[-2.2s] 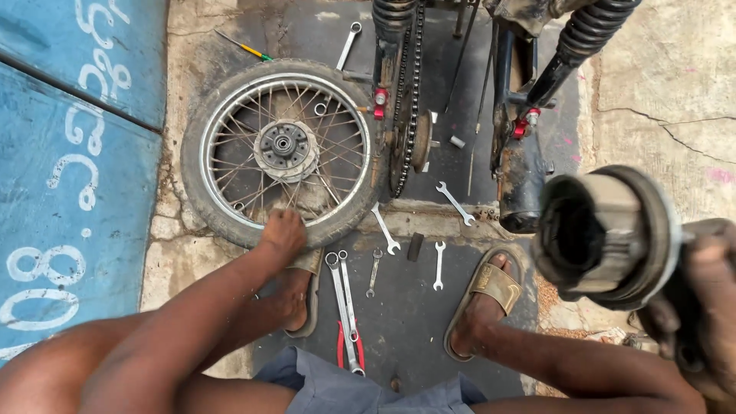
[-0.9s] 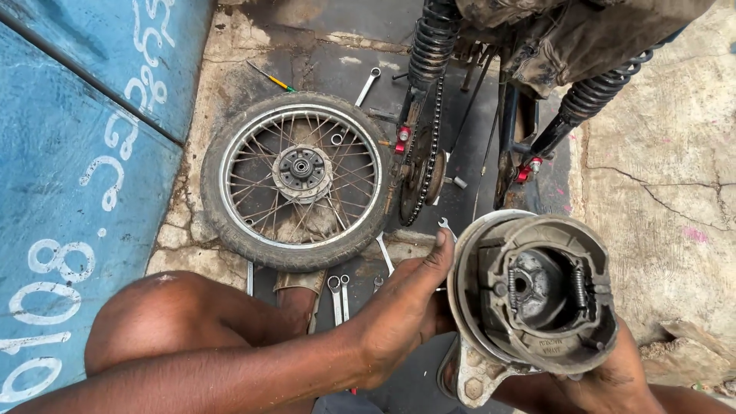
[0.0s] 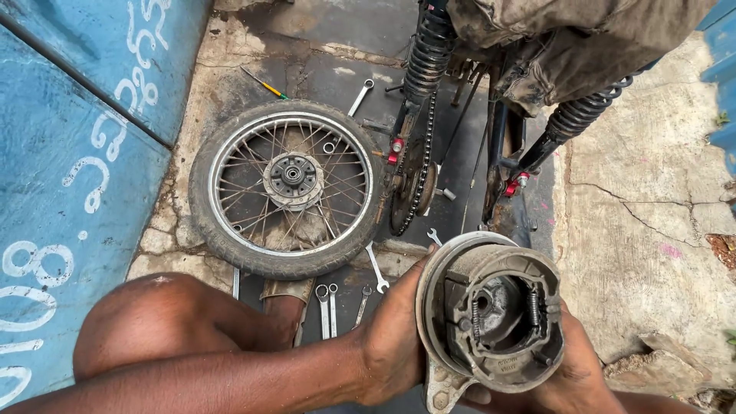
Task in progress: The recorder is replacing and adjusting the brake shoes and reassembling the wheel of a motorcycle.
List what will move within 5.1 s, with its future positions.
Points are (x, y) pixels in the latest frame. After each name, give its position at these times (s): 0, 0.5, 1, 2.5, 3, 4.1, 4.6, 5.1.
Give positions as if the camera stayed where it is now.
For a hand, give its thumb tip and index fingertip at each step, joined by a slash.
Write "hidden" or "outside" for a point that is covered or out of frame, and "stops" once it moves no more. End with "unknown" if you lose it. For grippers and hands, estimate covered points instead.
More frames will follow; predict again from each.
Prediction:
drum brake plate with brake shoes: (490, 313) (481, 312) (423, 304) (519, 303) (509, 287) (488, 266) (476, 260) (478, 257)
left hand: (431, 240)/(502, 288) (428, 232)/(469, 260) (392, 265)/(394, 281) (429, 260)/(522, 301) (437, 253)/(522, 287) (427, 258)/(444, 264) (420, 272)/(429, 280) (417, 276)/(441, 275)
right hand: (536, 300)/(503, 284) (528, 295)/(506, 275) (462, 326)/(440, 317) (630, 300)/(593, 303) (611, 277)/(576, 286) (553, 271)/(508, 270) (520, 259)/(482, 254) (514, 267)/(493, 254)

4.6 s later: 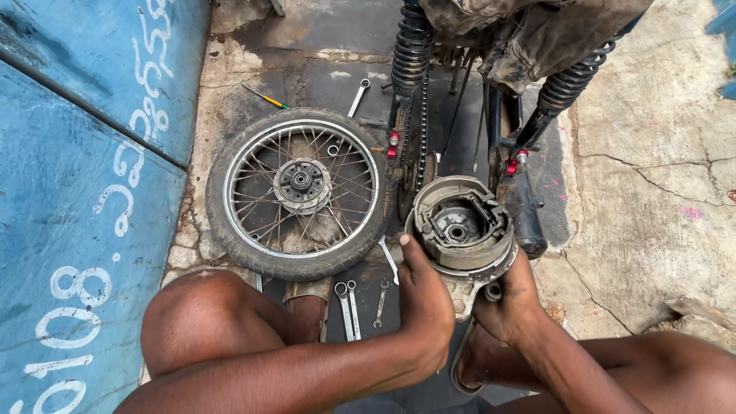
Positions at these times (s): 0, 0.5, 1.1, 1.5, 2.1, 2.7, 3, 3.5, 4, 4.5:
drum brake plate with brake shoes: (461, 230) (464, 228) (461, 233) (452, 239) (448, 232) (476, 211) (498, 213) (506, 202) (489, 201) (469, 199)
left hand: (407, 243)/(422, 255) (406, 249)/(434, 250) (420, 318)/(442, 322) (422, 319)/(443, 324) (405, 244)/(436, 262) (402, 198)/(432, 225) (431, 190)/(430, 248) (428, 182)/(430, 245) (425, 161)/(401, 225) (403, 148)/(405, 200)
right hand: (500, 224)/(467, 224) (496, 232)/(481, 225) (532, 230)/(498, 217) (530, 229)/(470, 244) (539, 234)/(474, 203) (586, 231)/(492, 195) (591, 216)/(517, 188) (618, 216)/(512, 177) (588, 215)/(494, 211) (522, 241)/(489, 253)

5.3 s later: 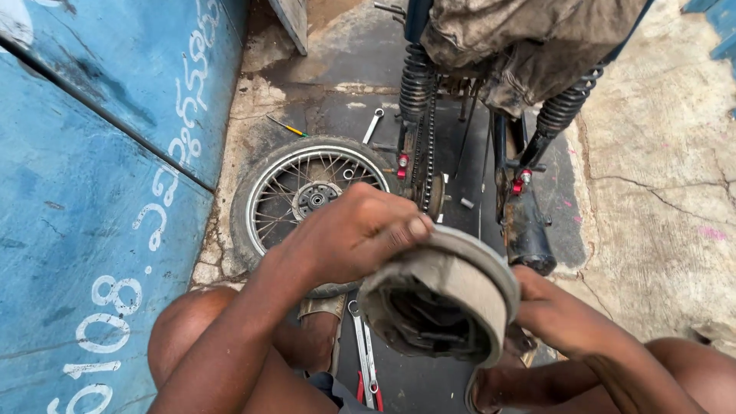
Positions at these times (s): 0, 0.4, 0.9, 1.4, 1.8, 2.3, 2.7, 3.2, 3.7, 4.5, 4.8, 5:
drum brake plate with brake shoes: (440, 293) (431, 341) (436, 337) (453, 246) (455, 254) (432, 255) (412, 270) (381, 343) (462, 234) (476, 208) (550, 274) (557, 292)
left hand: (423, 230)/(415, 250) (470, 302)/(439, 281) (482, 301)/(451, 275) (416, 209)/(431, 201) (430, 250)/(452, 222) (434, 162)/(412, 200) (419, 155)/(394, 184) (478, 263)/(451, 275) (406, 174)/(437, 197) (464, 291)/(422, 205) (473, 336)/(422, 246) (452, 323)/(450, 238)
right hand: (493, 310)/(483, 300) (449, 316)/(442, 322) (448, 316)/(444, 329) (498, 236)/(496, 254) (500, 241)/(508, 244) (466, 261)/(481, 251) (461, 291)/(474, 268) (428, 394)/(440, 354) (525, 270)/(503, 291) (526, 230)/(506, 253) (558, 245)/(538, 261) (577, 259)/(559, 271)

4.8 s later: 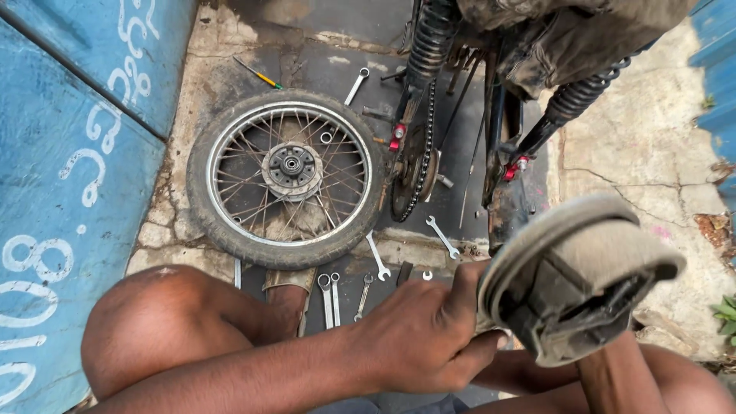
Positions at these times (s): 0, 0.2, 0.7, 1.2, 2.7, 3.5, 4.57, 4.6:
drum brake plate with brake shoes: (575, 278) (570, 293) (554, 290) (546, 275) (438, 285) (397, 285) (432, 275) (432, 275)
left hand: (493, 341)/(458, 242) (470, 324)/(497, 238) (483, 324)/(473, 234) (473, 330)/(456, 221) (438, 237)/(450, 235) (386, 242)/(398, 245) (320, 274)/(328, 257) (323, 275)/(329, 260)
right hand: (570, 241)/(546, 256) (576, 254)/(556, 264) (576, 274)/(559, 276) (579, 284)/(559, 282) (453, 276)/(471, 273) (409, 278)/(424, 272) (448, 266)/(456, 289) (449, 264)/(456, 288)

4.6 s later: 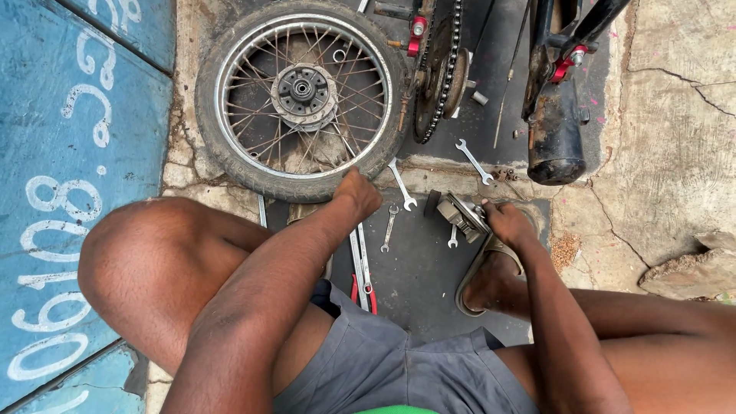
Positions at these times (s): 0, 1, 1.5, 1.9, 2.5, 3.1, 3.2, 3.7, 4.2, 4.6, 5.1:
drum brake plate with brake shoes: (462, 215) (515, 220) (551, 248) (542, 224) (536, 249) (554, 230) (560, 234) (553, 241) (563, 235) (583, 210) (536, 178)
left hand: (345, 218)/(352, 202) (458, 215)/(465, 216) (501, 206)/(496, 207) (487, 237)/(508, 171) (485, 285)/(504, 260) (500, 177)/(509, 197) (499, 184)/(512, 190) (494, 198)/(510, 197) (496, 220)/(522, 189) (497, 258)/(535, 167) (485, 255)/(472, 130)
right hand: (481, 202)/(489, 228) (543, 219)/(567, 235) (626, 236)/(625, 256) (611, 220)/(626, 241) (604, 210)/(607, 242) (605, 198)/(593, 205) (595, 201)/(578, 197) (519, 223)/(504, 227) (546, 197)/(517, 209) (573, 183)/(533, 197) (597, 170)/(546, 201)

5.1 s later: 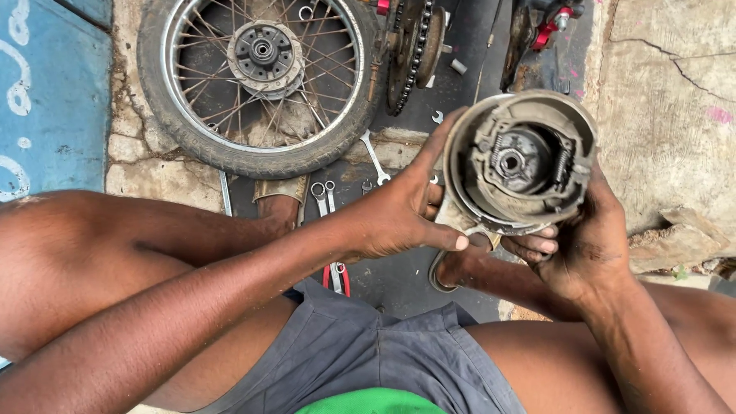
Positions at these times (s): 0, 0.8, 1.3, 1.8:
drum brake plate with brake shoes: (520, 162) (491, 157) (492, 157) (483, 161)
left hand: (462, 248)/(452, 107) (473, 240)/(427, 120) (471, 240)/(425, 118) (453, 239)/(421, 125)
right hand: (584, 154)/(529, 187) (500, 230)/(494, 201) (494, 234)/(488, 202) (500, 241)/(487, 205)

